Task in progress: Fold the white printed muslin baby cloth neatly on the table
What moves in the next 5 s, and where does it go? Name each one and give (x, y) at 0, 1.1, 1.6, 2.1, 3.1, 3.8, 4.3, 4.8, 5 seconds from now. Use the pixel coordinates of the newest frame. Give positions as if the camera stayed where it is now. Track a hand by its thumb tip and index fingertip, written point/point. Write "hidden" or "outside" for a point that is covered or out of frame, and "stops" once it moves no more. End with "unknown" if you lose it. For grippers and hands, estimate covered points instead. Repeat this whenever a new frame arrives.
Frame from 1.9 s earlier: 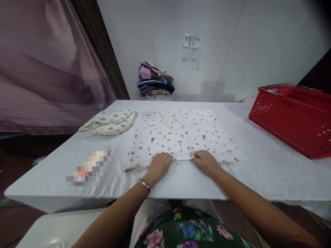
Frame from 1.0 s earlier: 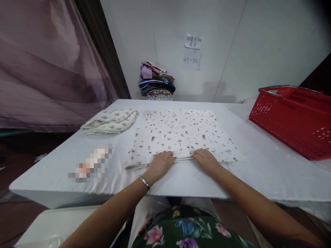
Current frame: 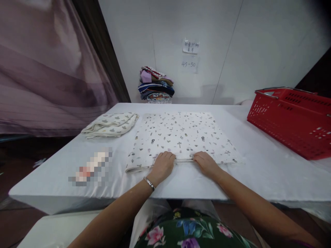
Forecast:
white printed muslin cloth: (182, 136) (181, 136) (179, 136) (174, 133) (173, 136) (175, 137) (182, 138) stops
left hand: (171, 161)/(175, 159) (171, 164)/(175, 160) (173, 165)/(176, 162) (174, 162)/(175, 160) (174, 163)/(175, 160) (177, 165)/(178, 166) (154, 169)/(157, 166) (132, 174)/(135, 167) (131, 174)/(134, 169)
right hand: (197, 160)/(193, 162) (196, 162)/(191, 159) (196, 161)/(191, 160) (247, 154)/(244, 156) (238, 153)/(242, 154) (248, 161)/(248, 159) unknown

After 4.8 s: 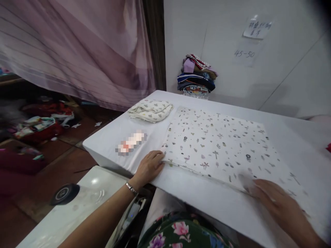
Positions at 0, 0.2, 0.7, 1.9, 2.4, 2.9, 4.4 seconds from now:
left hand: (162, 162)/(165, 156) (161, 161)/(164, 158) (162, 160)/(165, 154) (153, 163)/(156, 162) (156, 161)/(158, 159) (180, 166)/(182, 164) (185, 168)/(188, 167)
right hand: (259, 193)/(254, 187) (208, 177)/(201, 174) (177, 162)/(176, 163) (178, 168)/(173, 166) (209, 177)/(204, 173) (209, 173)/(205, 172) (217, 177)/(209, 171)

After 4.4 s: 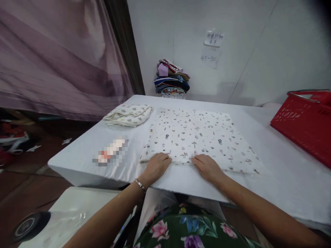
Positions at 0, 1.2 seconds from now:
right hand: (197, 163)/(191, 160) (202, 160)/(200, 161)

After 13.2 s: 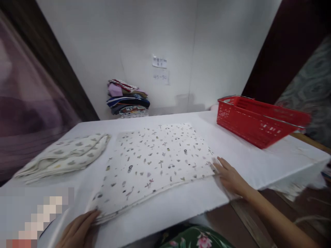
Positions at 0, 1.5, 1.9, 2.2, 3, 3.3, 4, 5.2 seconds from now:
white printed muslin cloth: (158, 157) (162, 164) (167, 167) (164, 161) (160, 161) stops
left hand: (92, 227)/(98, 213) (71, 232)/(76, 219) unknown
right hand: (222, 176)/(213, 164) (233, 175)/(224, 171) (233, 151)/(228, 148) (202, 133)/(200, 132) (191, 132)/(188, 129) (173, 141)/(170, 140) (175, 142)/(174, 142) (174, 140)/(174, 139)

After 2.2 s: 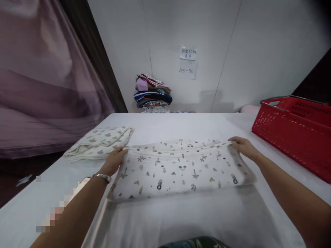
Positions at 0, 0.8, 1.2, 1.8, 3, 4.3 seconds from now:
white printed muslin cloth: (182, 169) (177, 165) (177, 163) (177, 164) (177, 164) (176, 161)
left hand: (128, 150)/(129, 148) (134, 147)/(133, 145) (163, 148)/(165, 147) (164, 148)/(166, 146) (166, 147)/(166, 146) (170, 151)/(170, 143)
right hand: (233, 144)/(229, 141) (217, 139)/(213, 134) (194, 145)/(190, 143) (195, 147)/(195, 146) (195, 145)/(195, 142) (201, 139)/(203, 137)

